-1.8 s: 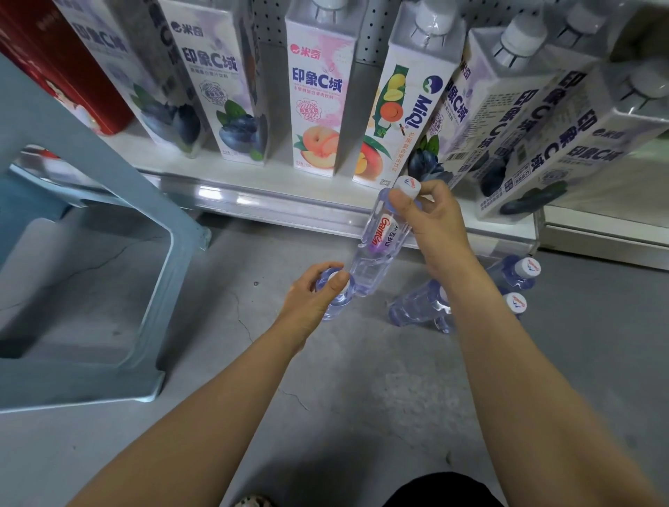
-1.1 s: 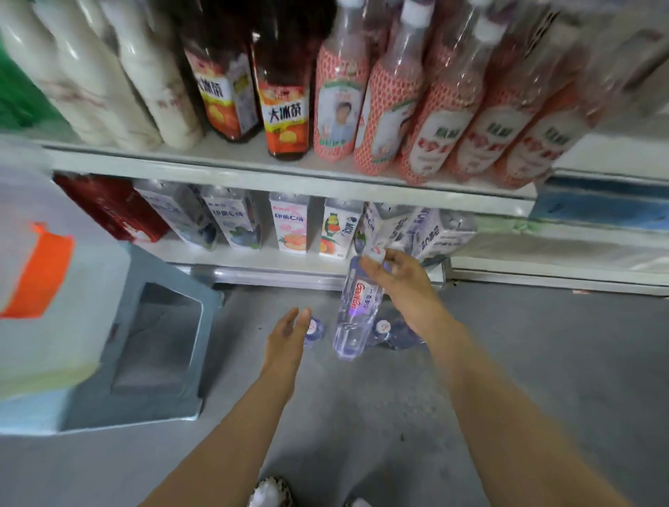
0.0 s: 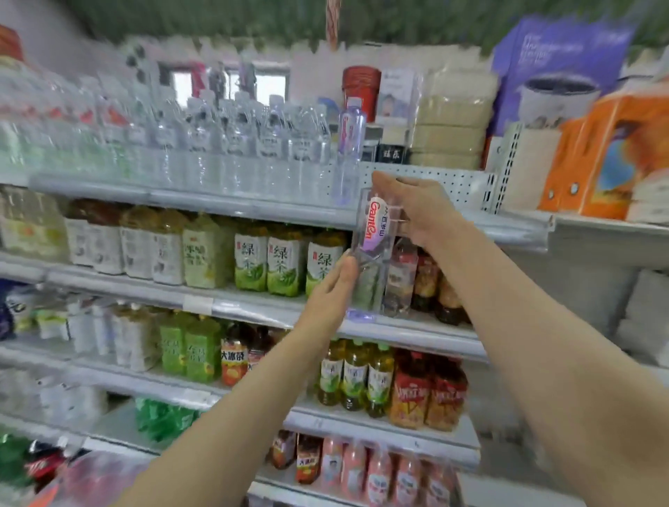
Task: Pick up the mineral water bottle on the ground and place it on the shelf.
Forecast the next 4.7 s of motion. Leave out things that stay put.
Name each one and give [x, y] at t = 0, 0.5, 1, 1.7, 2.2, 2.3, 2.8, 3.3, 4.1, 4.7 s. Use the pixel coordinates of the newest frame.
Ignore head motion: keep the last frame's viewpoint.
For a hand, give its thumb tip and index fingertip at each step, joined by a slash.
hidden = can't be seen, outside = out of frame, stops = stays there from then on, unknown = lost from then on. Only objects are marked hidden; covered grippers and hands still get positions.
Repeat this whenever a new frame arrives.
purple Ganten water bottle: [372, 251] [364, 130] [350, 146] [344, 153] [343, 153] [345, 152] [342, 150] [349, 160] stops
left hand: [355, 256]/[357, 251] [342, 129]/[349, 124] [328, 137]/[338, 136] [329, 148]/[331, 144] [333, 151]/[331, 147] [333, 151]/[330, 148] [341, 149]/[339, 147] [438, 188]/[403, 171] [457, 430]/[429, 398] outside
right hand: [368, 175]/[371, 185] [358, 53]/[371, 65] [347, 83]/[355, 93] [335, 117]/[350, 113] [337, 128]/[347, 129] [337, 128]/[347, 130] [353, 135]/[374, 136] [464, 202]/[477, 167] [502, 443]/[494, 395] outside

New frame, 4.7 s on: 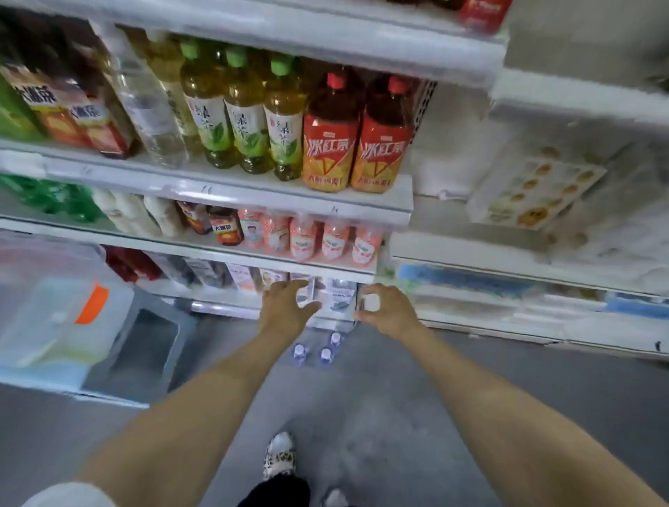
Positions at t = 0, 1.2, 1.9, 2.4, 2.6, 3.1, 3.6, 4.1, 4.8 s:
purple Ganten water bottle: [325, 358] [323, 359] [319, 363] [322, 365] [325, 363] [347, 277] hidden hidden hidden
left hand: [319, 305]/[305, 286] [303, 348]/[299, 342] [303, 348]/[298, 341] [300, 355]/[294, 354] [298, 357]/[302, 359] [304, 252]/[325, 255] unknown
right hand: [353, 316]/[362, 297] [315, 355]/[329, 350] [325, 344]/[328, 340] [329, 335]/[330, 335] [330, 326]/[331, 328] [354, 178]/[354, 185] unknown

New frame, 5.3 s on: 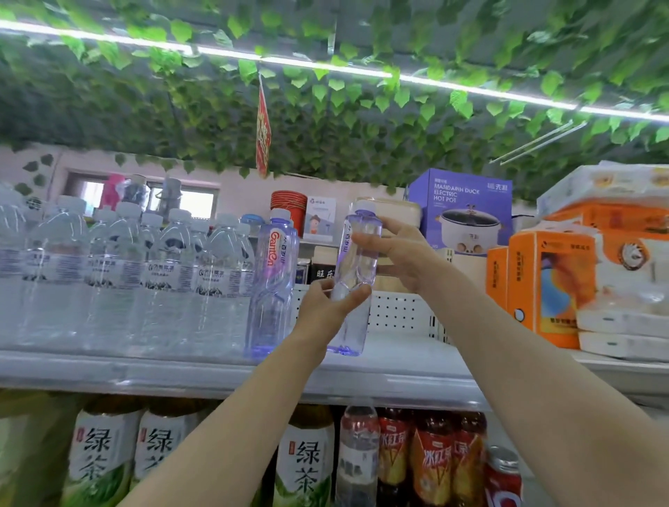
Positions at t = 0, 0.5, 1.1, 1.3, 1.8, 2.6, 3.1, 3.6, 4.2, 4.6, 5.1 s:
purple Ganten water bottle: [354, 280] [353, 282] [334, 283] [326, 284] [322, 286] [322, 283] [324, 279] stops
left hand: [368, 286]/[343, 284] [369, 292]/[346, 291] [348, 285]/[322, 281] [346, 284]/[312, 276] [342, 281]/[302, 277] [345, 284]/[301, 277] [361, 290]/[307, 285] [444, 341]/[386, 308] outside outside outside
right hand: [348, 238]/[357, 223] [353, 243]/[355, 226] [331, 247]/[341, 231] [324, 251]/[332, 234] [319, 253]/[328, 236] [318, 252]/[329, 238] [354, 259]/[368, 246] [481, 350]/[472, 300] outside outside outside

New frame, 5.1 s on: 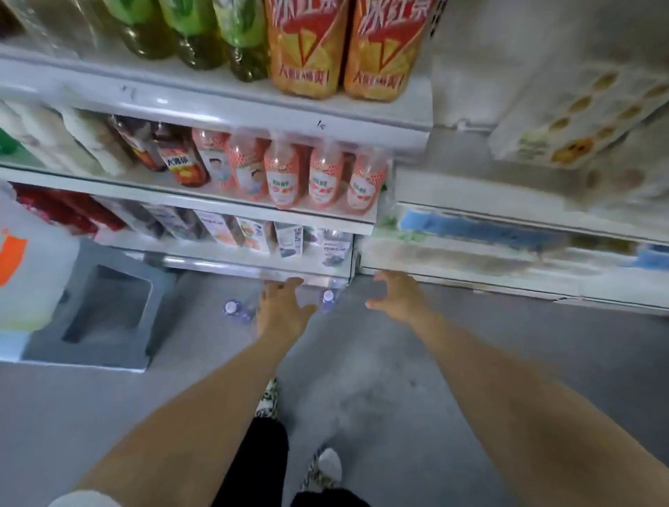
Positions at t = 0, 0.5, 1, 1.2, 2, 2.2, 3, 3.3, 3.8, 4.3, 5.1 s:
purple Ganten water bottle: [328, 301] [328, 301] [325, 305] [325, 307] [314, 326] [318, 321] hidden hidden hidden hidden hidden
left hand: [314, 305]/[300, 281] [293, 303]/[281, 298] [289, 305]/[283, 302] [293, 305]/[291, 304] [293, 300]/[282, 301] [291, 294]/[295, 305] unknown
right hand: [364, 307]/[375, 282] [323, 305]/[333, 297] [320, 303]/[329, 298] [323, 301]/[333, 294] [323, 302]/[325, 298] [328, 287]/[334, 285] unknown

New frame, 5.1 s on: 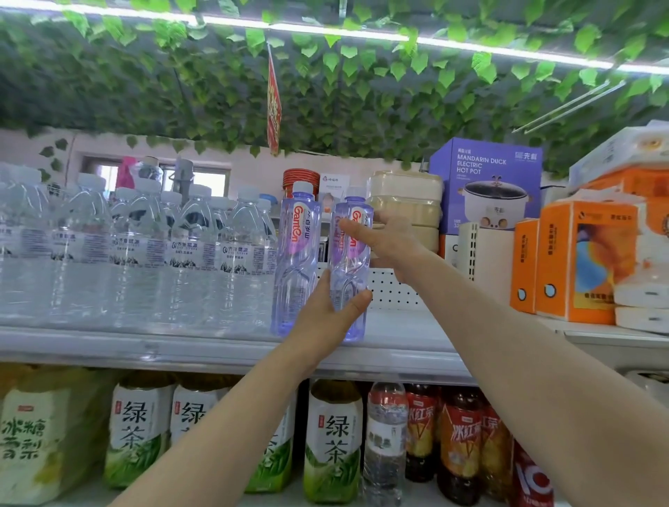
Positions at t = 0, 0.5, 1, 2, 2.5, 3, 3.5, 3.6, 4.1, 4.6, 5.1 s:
left hand: [369, 287]/[329, 260] [369, 268]/[325, 259] [466, 318]/[393, 266] outside outside outside outside outside outside outside outside
right hand: [337, 222]/[349, 218] [367, 231]/[388, 218] [523, 327]/[514, 258] outside outside outside outside outside outside outside outside

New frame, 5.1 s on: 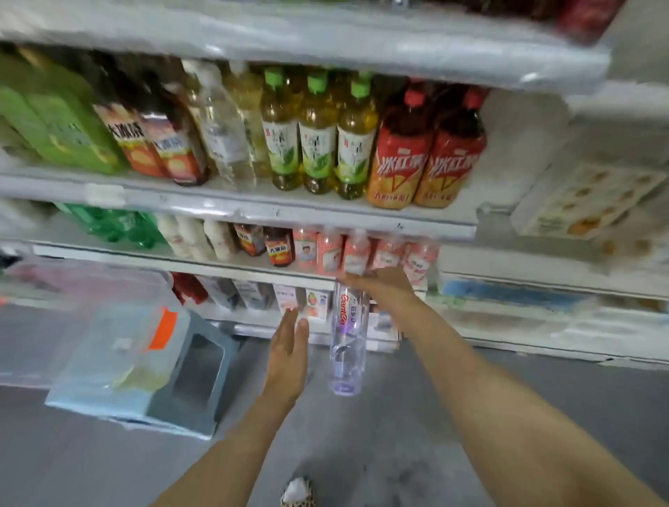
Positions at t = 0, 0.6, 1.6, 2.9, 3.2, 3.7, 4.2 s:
purple Ganten water bottle: [348, 335] outside hidden hidden hidden hidden hidden

